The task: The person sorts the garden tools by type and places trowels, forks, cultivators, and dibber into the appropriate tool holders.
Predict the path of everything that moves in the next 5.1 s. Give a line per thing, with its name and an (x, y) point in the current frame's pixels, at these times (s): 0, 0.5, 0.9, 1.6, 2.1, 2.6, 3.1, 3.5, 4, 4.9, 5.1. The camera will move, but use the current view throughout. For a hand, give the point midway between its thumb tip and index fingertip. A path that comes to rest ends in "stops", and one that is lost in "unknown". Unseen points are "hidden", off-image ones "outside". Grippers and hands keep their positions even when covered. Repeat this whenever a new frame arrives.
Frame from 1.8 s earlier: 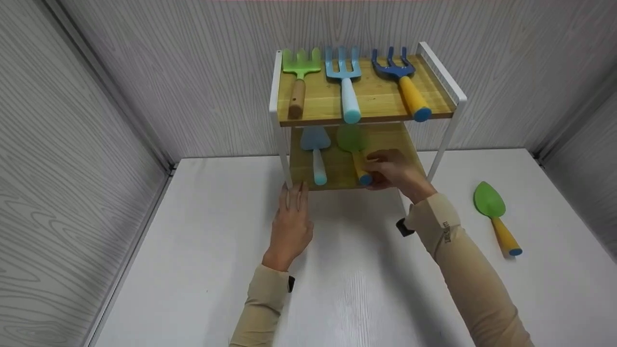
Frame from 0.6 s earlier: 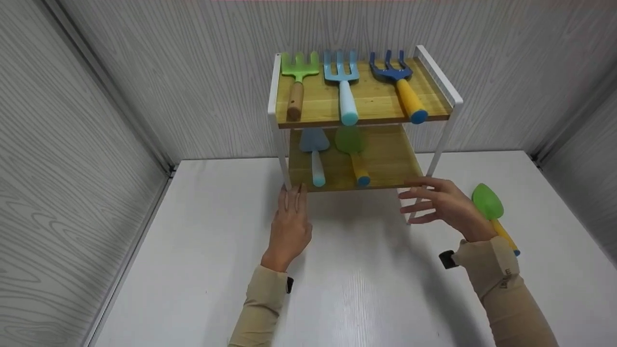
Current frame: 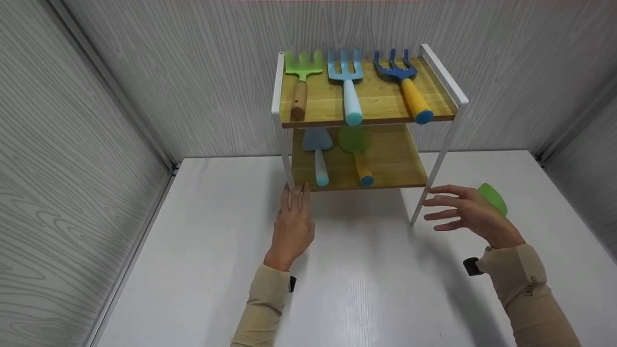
green trowel with yellow handle: (498, 214) (498, 214) (498, 214) (498, 214) (498, 214) (498, 214) (498, 214) (498, 214) (490, 214) (474, 215) (469, 213)
right hand: (426, 191) (444, 193) (463, 196) (493, 197) (511, 200) (519, 204) (516, 214) (505, 224) unknown

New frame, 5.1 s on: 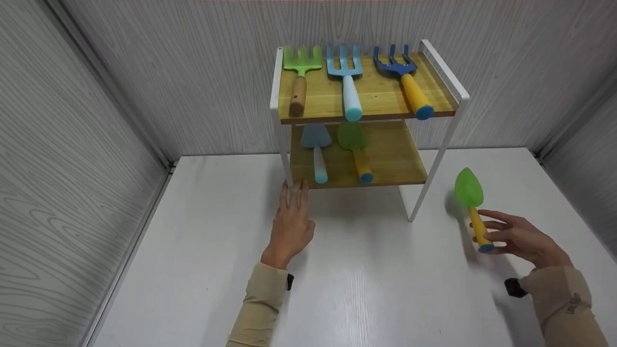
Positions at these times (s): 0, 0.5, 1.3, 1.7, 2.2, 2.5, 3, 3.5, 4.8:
green trowel with yellow handle: (472, 209) (472, 207) (465, 202) (465, 204) (465, 206) (463, 209) (449, 207) (435, 203) (415, 179)
right hand: (472, 218) (475, 218) (466, 215) (467, 219) (468, 222) (464, 224) (452, 223) (440, 218) (419, 193)

